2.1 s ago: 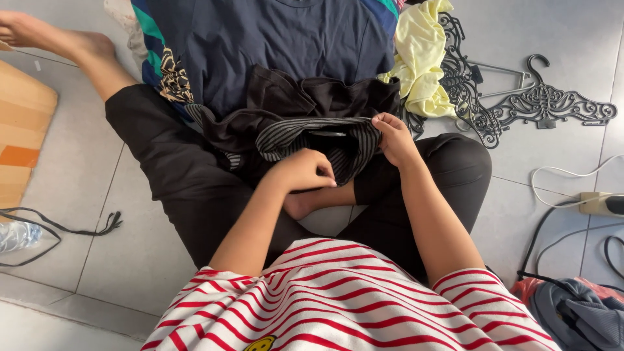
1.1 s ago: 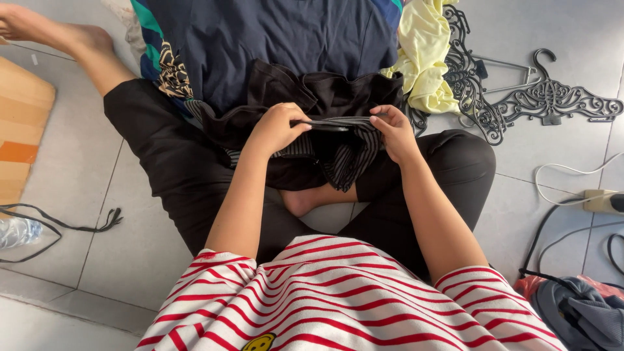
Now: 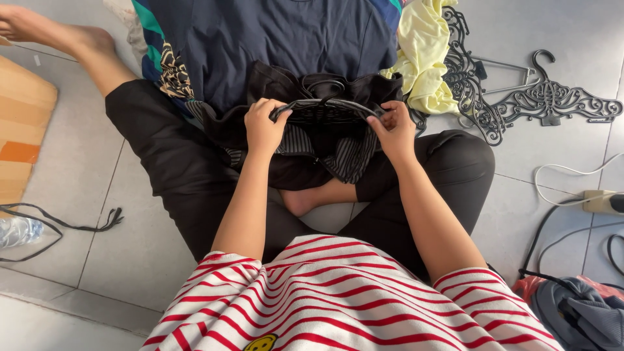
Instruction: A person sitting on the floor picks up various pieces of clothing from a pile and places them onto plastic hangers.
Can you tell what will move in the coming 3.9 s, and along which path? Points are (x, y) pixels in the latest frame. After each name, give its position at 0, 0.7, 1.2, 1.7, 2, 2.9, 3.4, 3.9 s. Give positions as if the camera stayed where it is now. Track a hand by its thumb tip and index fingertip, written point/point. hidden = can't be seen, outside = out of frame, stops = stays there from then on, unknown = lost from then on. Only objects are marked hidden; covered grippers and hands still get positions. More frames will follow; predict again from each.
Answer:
ornate black plastic hanger: (327, 112) (335, 118) (333, 116) (329, 136) (321, 160) (323, 165) (319, 159) (320, 157)
left hand: (290, 113)/(287, 110) (293, 116)/(292, 114) (293, 116)/(291, 112) (295, 129)/(294, 125) (282, 156)/(282, 147) (285, 155)/(285, 151) (276, 137)/(272, 136) (284, 150)/(273, 140)
right hand: (370, 121)/(383, 108) (395, 109)/(394, 104) (378, 121)/(385, 109) (367, 144)/(370, 134) (355, 153)/(362, 151) (369, 146)/(369, 142) (370, 138)/(374, 139) (362, 127)/(364, 120)

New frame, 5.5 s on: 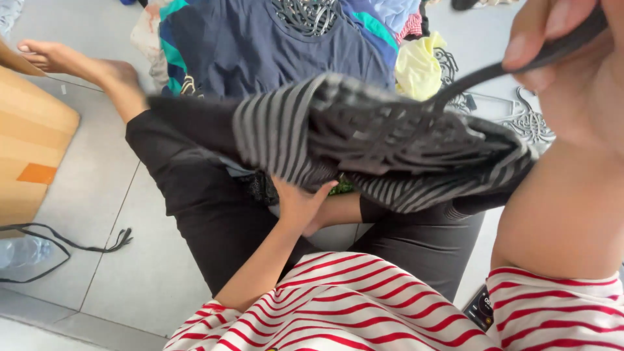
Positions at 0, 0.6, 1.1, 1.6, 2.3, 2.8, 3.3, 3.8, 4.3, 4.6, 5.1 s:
black shirt with striped collar: (336, 151) (315, 169) (300, 158) (293, 154) (295, 152) (300, 156) (298, 168) (294, 160) stops
ornate black plastic hanger: (395, 137) (342, 105) (332, 108) (332, 108) (332, 108) (334, 111) (340, 121) (337, 115) stops
left hand: (328, 184)/(291, 154) (305, 192)/(304, 183) (301, 182)/(291, 165) (307, 179)/(304, 168) (306, 179)/(306, 171) (312, 182)/(294, 167) (299, 219)/(294, 211) (318, 175)/(315, 171) (313, 182)/(308, 175) stops
right hand: outside/(571, 34) (376, 51)/(374, 53) (428, 115)/(445, 100) (461, 142)/(489, 124) (386, 138)/(393, 136) (393, 123)/(396, 115) (376, 145)/(373, 140) (340, 174)/(345, 157) (351, 157)/(346, 151) (353, 151)/(352, 148) (358, 145)/(352, 143)

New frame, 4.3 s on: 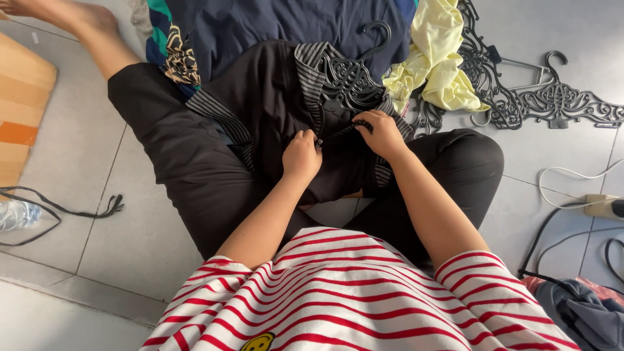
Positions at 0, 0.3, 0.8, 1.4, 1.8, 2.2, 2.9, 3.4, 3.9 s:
left hand: (317, 150)/(312, 143) (316, 151)/(312, 144) (315, 148)/(312, 143) (312, 144)/(311, 142) (312, 147)/(312, 143) (311, 142)/(312, 139) (319, 146)/(321, 143) (317, 143)/(316, 138) (318, 83)/(307, 72)
right hand: (359, 127)/(355, 120) (362, 120)/(361, 117) (367, 114)/(362, 112) (374, 119)/(366, 109) (383, 112)/(375, 106) (390, 105)/(386, 98) (329, 142)/(329, 136) (376, 106)/(376, 114) (371, 108)/(381, 101)

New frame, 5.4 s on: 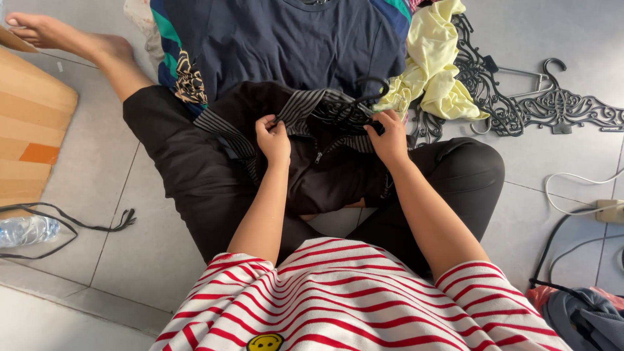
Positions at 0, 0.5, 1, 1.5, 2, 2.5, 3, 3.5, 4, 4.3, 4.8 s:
black shirt with striped collar: (310, 151) (309, 138) (307, 136) (310, 135) (311, 135) (310, 137) (302, 136) stops
ornate black plastic hanger: (343, 112) (340, 118) (342, 135) (343, 136) (340, 138) stops
left hand: (280, 121)/(274, 116) (247, 110)/(240, 103) (261, 109)/(259, 104) (321, 138)/(320, 124) (304, 130)/(308, 126) (261, 112)/(250, 98) (251, 123)/(249, 115) (264, 127)/(260, 111) stops
right hand: (364, 125)/(371, 119) (369, 130)/(369, 126) (359, 148)/(366, 130) (370, 137)/(377, 121) (377, 135)/(378, 130) (354, 159)/(358, 157) (354, 159)/(354, 153) (384, 127)/(384, 125) (350, 162)/(336, 149) (348, 155)/(343, 133) (357, 149)/(360, 130)

